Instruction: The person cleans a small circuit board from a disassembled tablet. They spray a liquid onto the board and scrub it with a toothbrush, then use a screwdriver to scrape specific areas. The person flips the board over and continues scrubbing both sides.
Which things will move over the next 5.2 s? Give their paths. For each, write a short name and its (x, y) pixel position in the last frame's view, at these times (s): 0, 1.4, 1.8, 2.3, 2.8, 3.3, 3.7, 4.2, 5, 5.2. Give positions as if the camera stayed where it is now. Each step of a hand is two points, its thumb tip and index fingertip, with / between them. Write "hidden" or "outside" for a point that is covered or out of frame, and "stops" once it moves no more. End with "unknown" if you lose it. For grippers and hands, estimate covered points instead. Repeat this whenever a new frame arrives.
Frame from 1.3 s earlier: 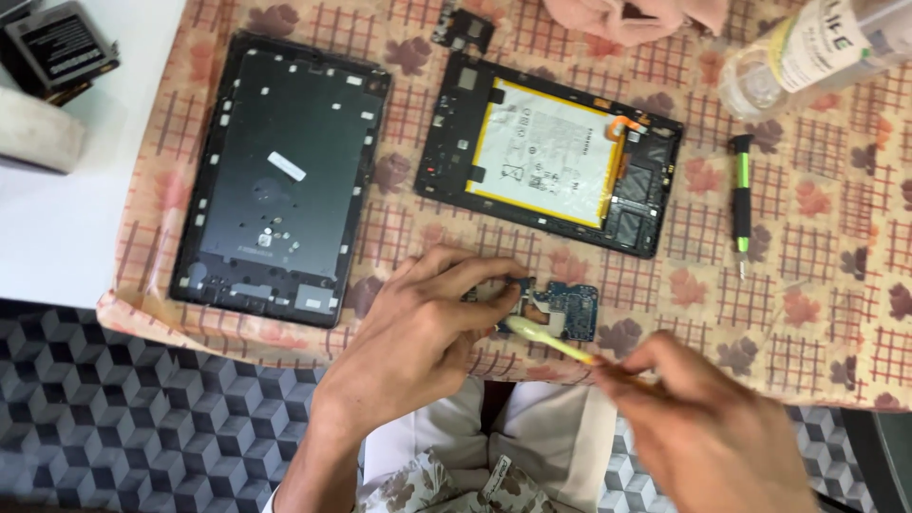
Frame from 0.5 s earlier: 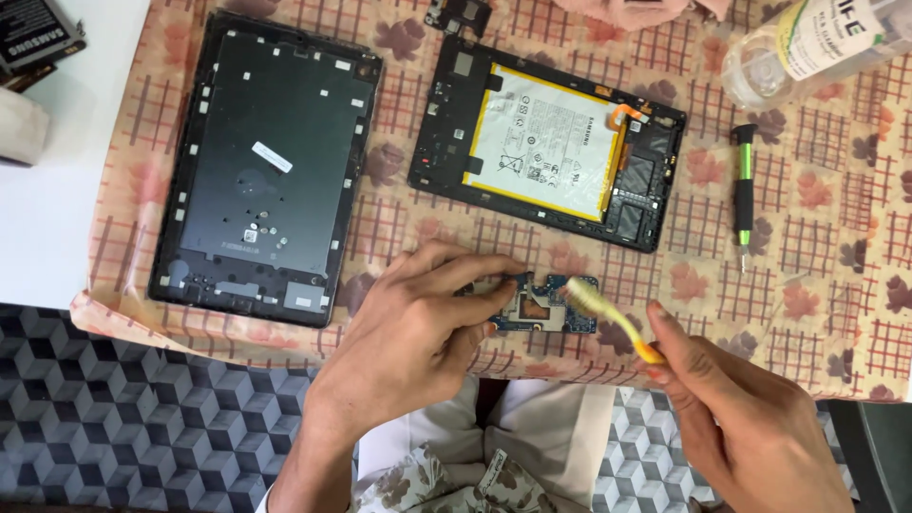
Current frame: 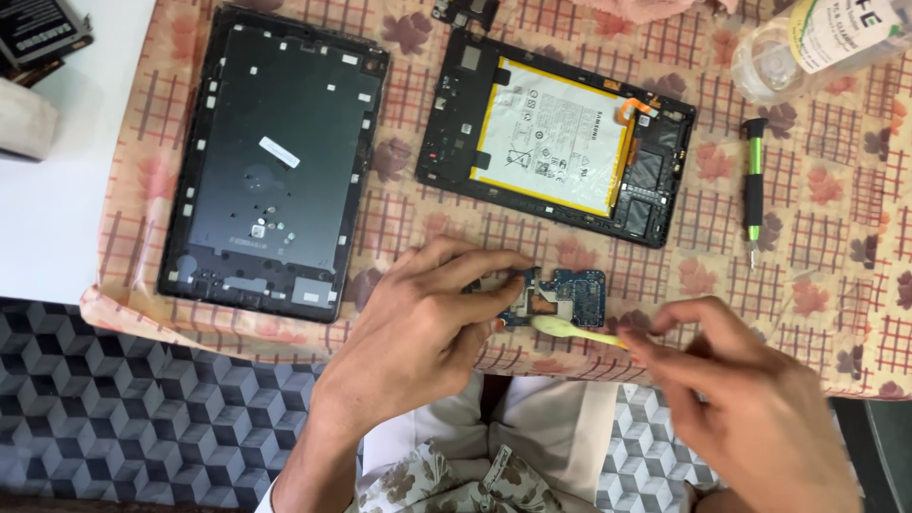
small blue circuit board: (543, 299) (546, 302) (544, 300) (544, 297) (542, 292) (538, 278) (534, 275) (533, 276) (540, 281) (541, 281)
yellow and orange toothbrush: (621, 342) (634, 351) (621, 339) (582, 351) (599, 363) (555, 340) (568, 376) (573, 334) (555, 332) (559, 330)
left hand: (473, 322)/(516, 289) (476, 323)/(524, 293) (461, 324)/(522, 295) (465, 325)/(523, 291) (473, 322)/(516, 240) (488, 320)/(480, 187) (487, 322)/(461, 181) (489, 321)/(452, 174) (493, 320)/(439, 171) (494, 322)/(436, 171)
right hand: (652, 362)/(612, 339) (662, 387)/(626, 358) (640, 365)/(620, 344) (613, 375)/(592, 350) (605, 395)/(594, 356) (562, 385)/(566, 343) (569, 394)/(571, 347) (580, 369)/(581, 323) (567, 375)/(566, 335) (568, 377)/(563, 337)

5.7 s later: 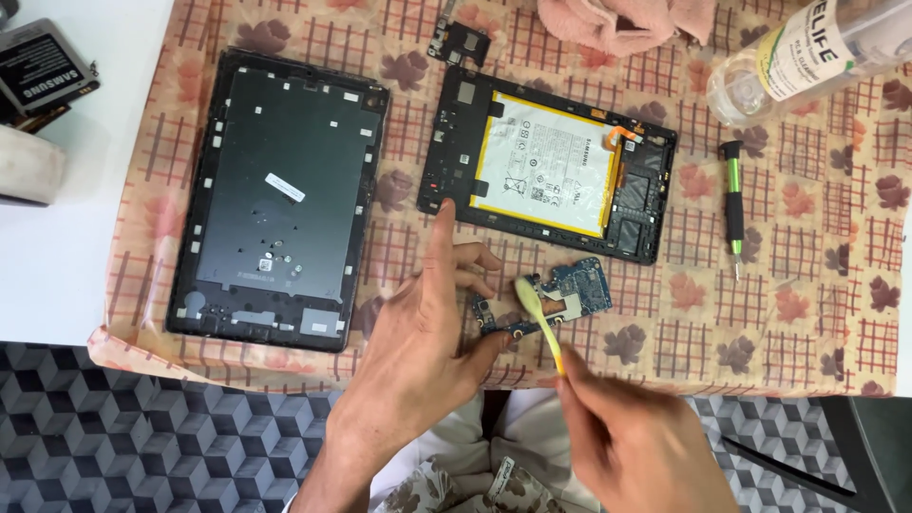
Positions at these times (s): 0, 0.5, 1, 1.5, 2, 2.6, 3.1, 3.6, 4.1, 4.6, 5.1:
small blue circuit board: (544, 299) (547, 306) (586, 298) (546, 253) (505, 298) (512, 300) (516, 300) stops
yellow and orange toothbrush: (560, 365) (606, 369) (734, 398) (635, 310) (591, 278) (562, 336) (564, 339) (545, 342) (567, 343) (579, 345) (582, 368)
left hand: (500, 342)/(435, 200) (505, 339)/(492, 207) (564, 301)/(576, 268) (522, 281)/(474, 241) (515, 307)/(498, 275) (510, 299)/(496, 278) (524, 335)/(512, 293) stops
right hand: (565, 390)/(557, 345) (623, 409)/(614, 365) (746, 422)/(751, 390) (614, 352)/(668, 297) (599, 327)/(605, 277) (585, 379)/(572, 330) (563, 374)/(551, 340) (560, 381)/(549, 353) (584, 384)/(576, 332) (589, 372)/(584, 326) (595, 398)/(595, 359)

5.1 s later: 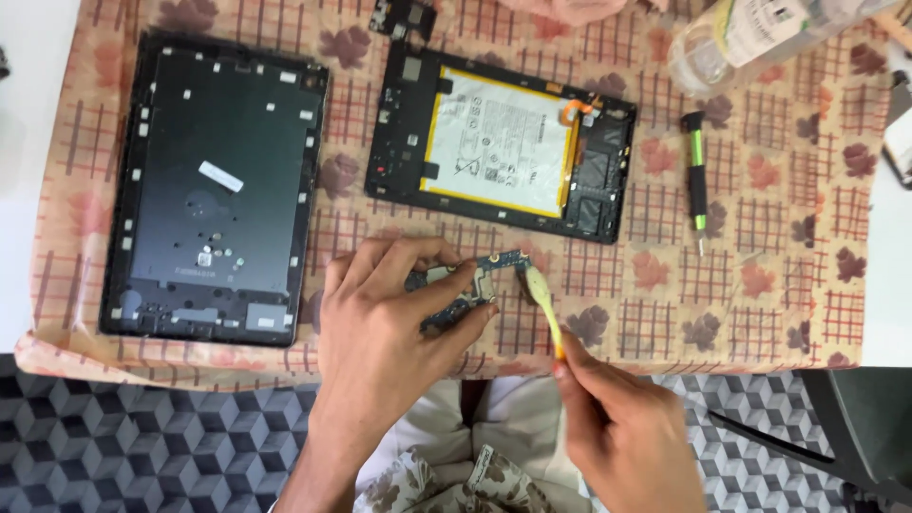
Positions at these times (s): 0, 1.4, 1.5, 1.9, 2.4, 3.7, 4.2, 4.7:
small blue circuit board: (476, 285) (426, 295) (437, 315) (482, 367) (489, 309) (465, 290) (453, 284) (420, 270)
yellow and orange toothbrush: (559, 349) (620, 293) (617, 293) (618, 261) (604, 240) stops
green and black screwdriver: (697, 181) (697, 181) (697, 181) (697, 181) (697, 181) (636, 335) (617, 325) (644, 325)
left hand: (482, 314)/(468, 273) (368, 265)/(426, 220) (388, 275)/(439, 243) (447, 332)/(470, 282) (479, 324)/(465, 302) (487, 323)/(475, 274) (470, 316)/(476, 262) (397, 309)/(402, 255)
right hand: (567, 378)/(566, 338) (608, 312)/(628, 282) (603, 311)/(625, 283) (623, 291)/(634, 242) (691, 235)/(719, 206) (612, 321)/(618, 318) (562, 327)/(591, 319) (629, 331)/(630, 316)

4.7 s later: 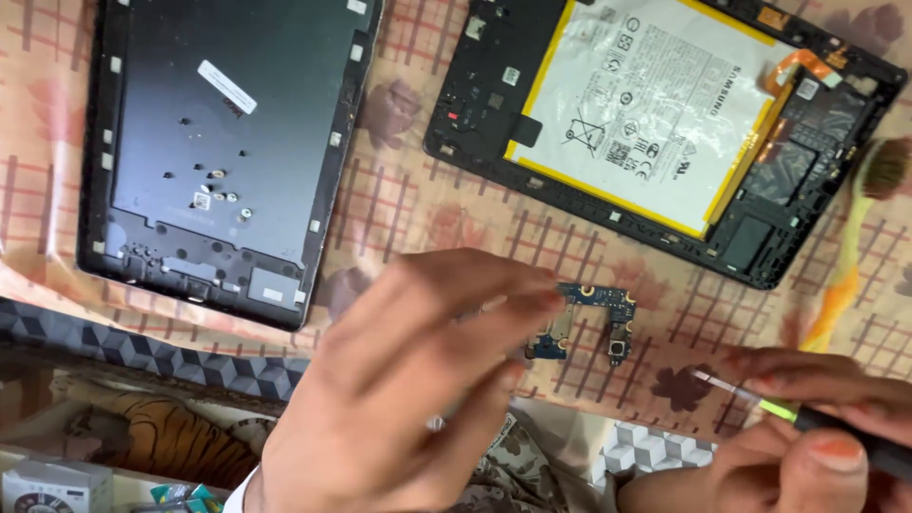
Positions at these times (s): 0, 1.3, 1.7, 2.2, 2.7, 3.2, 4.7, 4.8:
small blue circuit board: (559, 321) (589, 269) (581, 272) (591, 307) (586, 310) (577, 297) (596, 347) (606, 351)
green and black screwdriver: (862, 445) outside outside outside outside outside (865, 459) (873, 464)
left hand: (502, 362)/(539, 294) (554, 291)/(572, 237) (570, 288)/(584, 231) (532, 335)/(559, 321) (570, 366)/(586, 319) (616, 352)/(632, 286) (593, 387)/(602, 309) (607, 411)/(641, 331)
right hand: (829, 440)/(832, 409) (779, 384)/(804, 368) (788, 395)/(797, 369) (804, 406)/(809, 372) (788, 391)/(797, 364) (762, 372)/(788, 352) (731, 360)/(719, 330) (730, 358)/(715, 326)

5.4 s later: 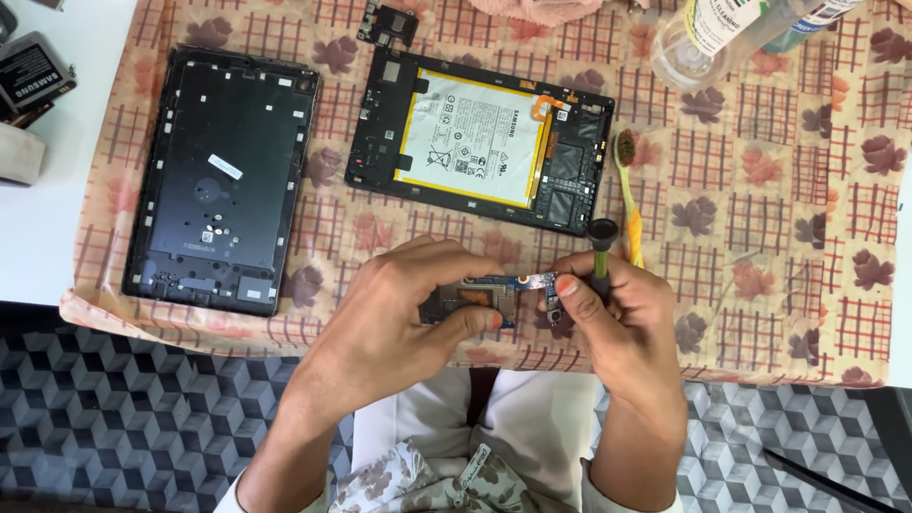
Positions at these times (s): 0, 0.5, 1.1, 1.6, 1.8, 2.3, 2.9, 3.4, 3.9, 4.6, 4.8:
small blue circuit board: (492, 296) (436, 253) (433, 251) (442, 266) (447, 267) (451, 273) (453, 274) (437, 254) (476, 296) (430, 256) (425, 251)
yellow and orange toothbrush: (633, 224) (633, 224) (633, 224) (633, 224) (633, 224) (633, 224) (633, 224) (633, 224) (680, 215) (540, 287) (536, 286)
green and black screwdriver: (600, 271) (657, 273) (633, 295) (644, 316) (681, 340) (675, 342) (664, 362) (754, 258) (769, 160) stops
left hand: (488, 319)/(495, 267) (446, 282)/(436, 222) (465, 283)/(464, 247) (469, 293)/(468, 250) (471, 294)/(470, 258) (476, 293)/(470, 272) (475, 298)/(471, 273) (480, 305)/(463, 248) (460, 332)/(458, 299) (459, 274)/(443, 226) (455, 271)/(438, 226)
right hand: (561, 280)/(552, 281) (621, 270)/(643, 251) (541, 264)/(604, 226) (526, 304)/(560, 240) (565, 327)/(570, 302) (562, 309)/(578, 303) (552, 312)/(564, 304) (649, 250)/(661, 242) (662, 267)/(692, 238) (573, 330)/(561, 292) (551, 314)/(539, 279)

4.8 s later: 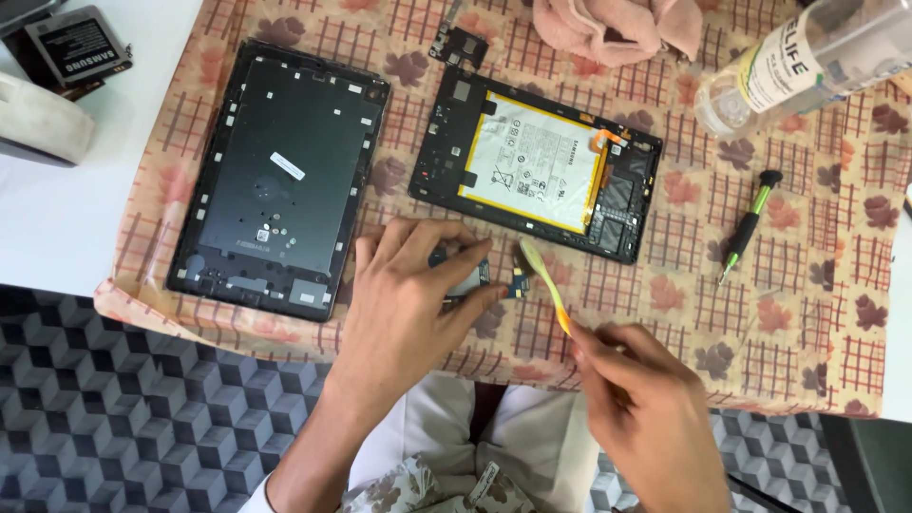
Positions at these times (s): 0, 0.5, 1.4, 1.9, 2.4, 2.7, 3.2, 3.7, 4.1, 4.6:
small blue circuit board: (467, 276) (466, 270) (526, 288) (521, 250) (491, 243) (478, 242) (468, 230) (467, 235) (475, 237) (486, 243)
yellow and orange toothbrush: (563, 318) (557, 320) (547, 336) (572, 347) (552, 318) (512, 308) (539, 284) (519, 290) (520, 296) (588, 268)
left hand: (495, 297)/(482, 253) (495, 290)/(480, 242) (473, 297)/(461, 267) (459, 259)/(467, 237) (429, 231)/(465, 185) (408, 213)/(426, 252) (407, 231)/(471, 160) (410, 238)/(468, 193) (416, 240)/(463, 215) (423, 238)/(477, 208)
right hand: (580, 345)/(571, 311) (576, 361)/(569, 327) (556, 370)/(562, 334) (588, 361)/(590, 337) (591, 337)/(570, 312) (572, 341)/(530, 305) (562, 319)/(528, 294) (554, 323)/(519, 290) (551, 318)/(521, 292) (610, 308)/(580, 283)

